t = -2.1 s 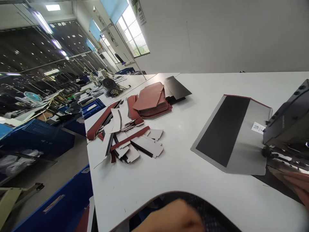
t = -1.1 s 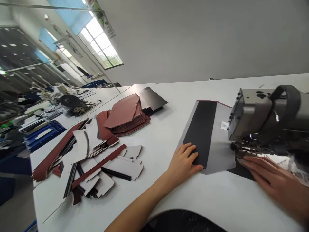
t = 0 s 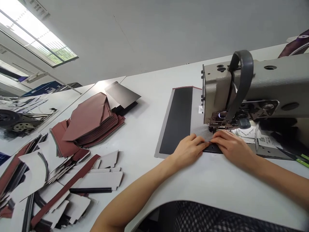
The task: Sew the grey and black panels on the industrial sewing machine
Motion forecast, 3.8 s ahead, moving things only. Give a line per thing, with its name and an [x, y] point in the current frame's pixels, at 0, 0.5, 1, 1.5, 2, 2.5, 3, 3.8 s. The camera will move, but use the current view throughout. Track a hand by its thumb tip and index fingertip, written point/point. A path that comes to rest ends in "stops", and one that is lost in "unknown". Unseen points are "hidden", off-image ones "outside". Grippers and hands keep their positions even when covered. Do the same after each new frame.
grey and black panel with red trim: [189, 121] [189, 117] [189, 114] [188, 112] [174, 138] [174, 144] [177, 137] [183, 134]
left hand: [201, 148]/[208, 144] [201, 141]/[209, 139] [201, 133]/[208, 132] [200, 132]/[208, 132] [210, 143]/[213, 138] [212, 143]/[214, 137] [209, 135]/[211, 133] [161, 133]/[159, 125]
right hand: [218, 141]/[211, 143] [224, 139]/[211, 136] [223, 135]/[214, 133] [223, 135]/[214, 134] [222, 137]/[213, 134] [221, 137]/[214, 133] [222, 137]/[215, 135] [226, 147]/[213, 142]

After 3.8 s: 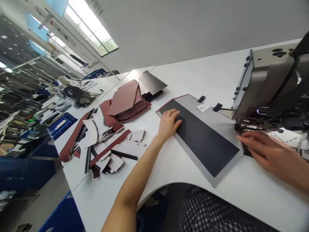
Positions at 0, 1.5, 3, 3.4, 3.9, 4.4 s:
grey and black panel with red trim: [200, 128] [196, 125] [198, 111] [190, 123] [190, 127] [189, 121]
left hand: [182, 121]/[181, 114] [236, 159]/[236, 151] [234, 132]/[234, 131] [233, 134]/[237, 133] [231, 146]/[240, 145] [233, 138]/[240, 135]
right hand: [253, 147]/[238, 139] [243, 147]/[239, 150] [247, 138]/[237, 131] [251, 137]/[240, 134] [244, 160]/[240, 152] [241, 146]/[239, 144]

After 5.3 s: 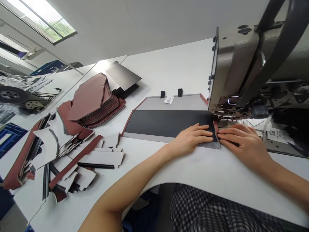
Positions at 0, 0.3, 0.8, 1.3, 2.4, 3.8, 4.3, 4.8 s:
grey and black panel with red trim: [170, 119] [170, 118] [171, 106] [171, 102] [176, 182] [167, 173] stops
long white strip with black edge: [100, 159] [100, 159] [100, 159] [100, 159] [100, 159] [100, 159] [101, 166] [141, 173]
left hand: [201, 139]/[213, 142] [200, 138]/[211, 142] [200, 120]/[212, 124] [198, 114]/[210, 116] [214, 136]/[214, 130] [66, 161]/[66, 165] [119, 172]/[125, 168] [172, 205]/[174, 195]
right hand: [222, 138]/[218, 138] [224, 143]/[215, 140] [224, 132]/[214, 129] [224, 132]/[215, 127] [225, 133]/[216, 131] unknown

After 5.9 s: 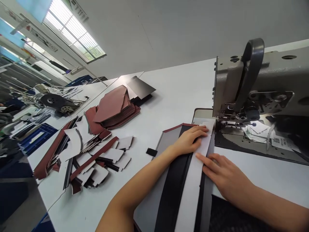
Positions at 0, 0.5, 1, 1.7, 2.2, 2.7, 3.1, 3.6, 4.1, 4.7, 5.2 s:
grey and black panel with red trim: [171, 180] [171, 180] [171, 180] [171, 180] [171, 180] [175, 171] [177, 174] [177, 175] [177, 174] [178, 171] [177, 167]
long white strip with black edge: [193, 180] [203, 171] [205, 167] [206, 169] [205, 169] [208, 169] [208, 167] [208, 170] [208, 172] [211, 170] [207, 168]
left hand: [199, 140]/[208, 138] [202, 140]/[212, 134] [203, 138]/[212, 132] [208, 139]/[214, 131] [209, 140]/[214, 131] [214, 137]/[217, 129] [215, 135]/[217, 129] [215, 136]/[218, 129] [215, 135]/[218, 129] [211, 137]/[217, 136] [211, 126]/[216, 126]
right hand: [216, 175]/[205, 174] [215, 177]/[207, 175] [215, 179]/[208, 178] [217, 180]/[211, 181] [216, 174]/[209, 174] [221, 169]/[212, 170] [222, 168]/[212, 168] [223, 167]/[212, 166] [223, 168]/[212, 166] [225, 165]/[215, 164] [223, 155]/[215, 151]

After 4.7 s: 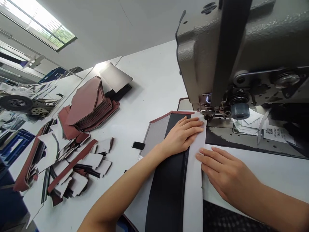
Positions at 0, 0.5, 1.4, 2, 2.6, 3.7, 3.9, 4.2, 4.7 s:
grey and black panel with red trim: [165, 171] [163, 166] [166, 159] [169, 150] [170, 147] [173, 118] stops
long white strip with black edge: [194, 175] [191, 171] [194, 165] [195, 155] [197, 148] [198, 124] stops
left hand: [197, 135]/[204, 133] [197, 121]/[204, 120] [193, 142]/[203, 138] [195, 128]/[204, 126] [195, 150]/[204, 143] [199, 119]/[203, 117] [201, 133]/[205, 127] [197, 183]/[204, 166] [195, 171]/[198, 164]
right hand: [210, 168]/[200, 167] [208, 156]/[201, 151] [213, 176]/[200, 175] [214, 171]/[203, 170] [215, 173]/[206, 174] [210, 163]/[209, 167] [213, 168]/[210, 174] [214, 178]/[212, 186] [215, 180]/[204, 177]

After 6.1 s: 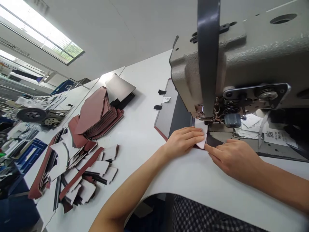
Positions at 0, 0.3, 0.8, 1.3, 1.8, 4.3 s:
grey and black panel with red trim: [176, 111] [175, 110] [175, 106] [176, 105] [176, 95] [130, 206]
long white strip with black edge: [200, 124] [200, 123] [200, 124] [200, 123] [196, 107] [156, 185]
left hand: [196, 141]/[206, 141] [195, 137]/[206, 138] [197, 138]/[203, 141] [195, 141]/[204, 143] [196, 128]/[202, 131] outside
right hand: [215, 150]/[210, 152] [216, 148]/[210, 149] [222, 136]/[213, 135] [217, 141]/[207, 141] [219, 137]/[208, 132] [226, 229]/[210, 223]

